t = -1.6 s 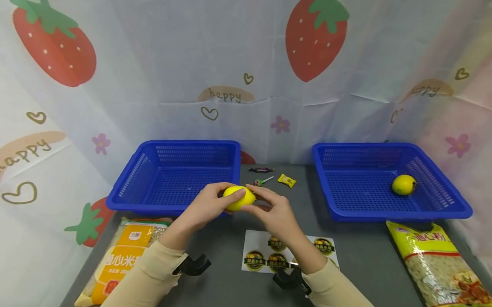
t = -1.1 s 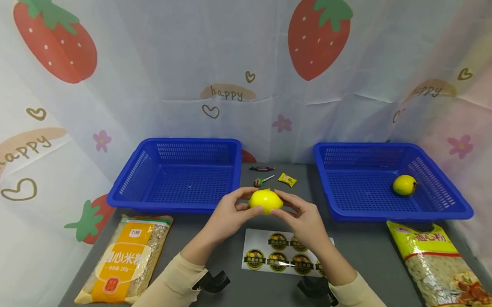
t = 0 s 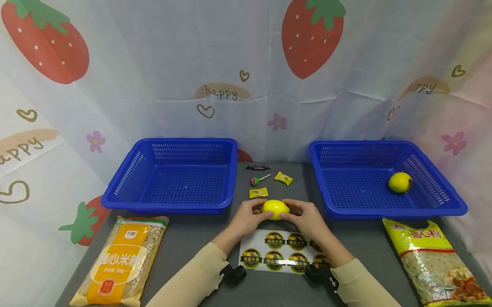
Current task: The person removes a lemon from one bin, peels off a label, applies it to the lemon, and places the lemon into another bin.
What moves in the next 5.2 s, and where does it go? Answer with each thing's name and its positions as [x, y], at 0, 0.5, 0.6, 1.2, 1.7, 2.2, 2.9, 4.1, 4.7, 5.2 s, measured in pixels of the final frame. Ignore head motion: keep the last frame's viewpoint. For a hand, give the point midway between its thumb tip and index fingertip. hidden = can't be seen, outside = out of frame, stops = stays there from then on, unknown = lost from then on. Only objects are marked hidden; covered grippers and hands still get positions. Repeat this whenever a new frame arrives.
white sheet of round labels: [285, 252] [285, 252] [285, 252] [285, 252] [285, 252] [285, 252] [290, 254] [292, 242] [290, 251] [286, 250]
round black and gold label: [251, 258] [251, 258] [251, 258] [251, 258] [251, 258] [251, 258] [253, 260] [255, 249] [253, 242] [254, 236]
left hand: [266, 202] [267, 204] [268, 206] [268, 203] [269, 205] [257, 213] [251, 225] [249, 239] [247, 234] [249, 228]
right hand: [274, 204] [275, 203] [274, 204] [273, 201] [272, 202] [281, 207] [287, 233] [284, 219] [283, 228] [279, 228]

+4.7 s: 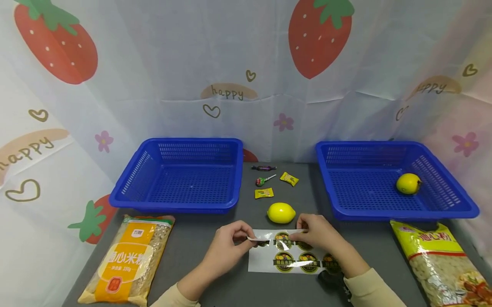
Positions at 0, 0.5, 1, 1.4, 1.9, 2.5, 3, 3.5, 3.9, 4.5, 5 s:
yellow lemon: [281, 213] [281, 213] [281, 213] [280, 213] [280, 208] [275, 221] stops
round black and gold label: [259, 242] [259, 237] [259, 237] [257, 233] [258, 232] [262, 226] stops
left hand: [253, 234] [255, 228] [255, 228] [257, 226] [258, 225] [262, 219] [262, 218] stops
right hand: [288, 229] [285, 229] [286, 217] [269, 205] [268, 202] [268, 206] stops

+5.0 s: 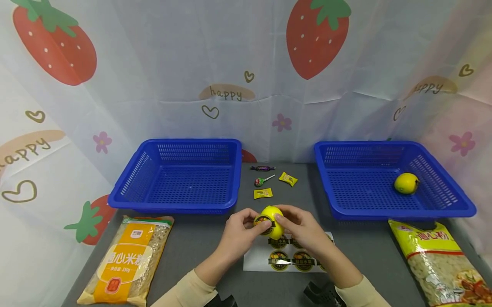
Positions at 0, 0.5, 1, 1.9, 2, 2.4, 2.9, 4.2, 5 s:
round black and gold label: [264, 224] [265, 222] [267, 222] [272, 221] [272, 221] [274, 221] [276, 222] [279, 218] [275, 222]

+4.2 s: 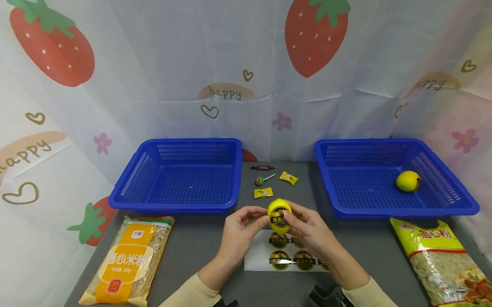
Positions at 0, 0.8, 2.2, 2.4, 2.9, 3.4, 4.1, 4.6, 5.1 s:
yellow lemon: [280, 216] [276, 219] [277, 218] [277, 219] [280, 220] [286, 217] [322, 205] [346, 191] [367, 197]
round black and gold label: [280, 217] [276, 222] [277, 220] [278, 221] [282, 222] [287, 218] [324, 201] [348, 185] hidden
left hand: [265, 209] [269, 211] [269, 209] [269, 209] [273, 210] [277, 207] [312, 193] [334, 182] [336, 186]
right hand: [275, 203] [274, 203] [365, 182] [391, 178] [429, 176] [436, 189] stops

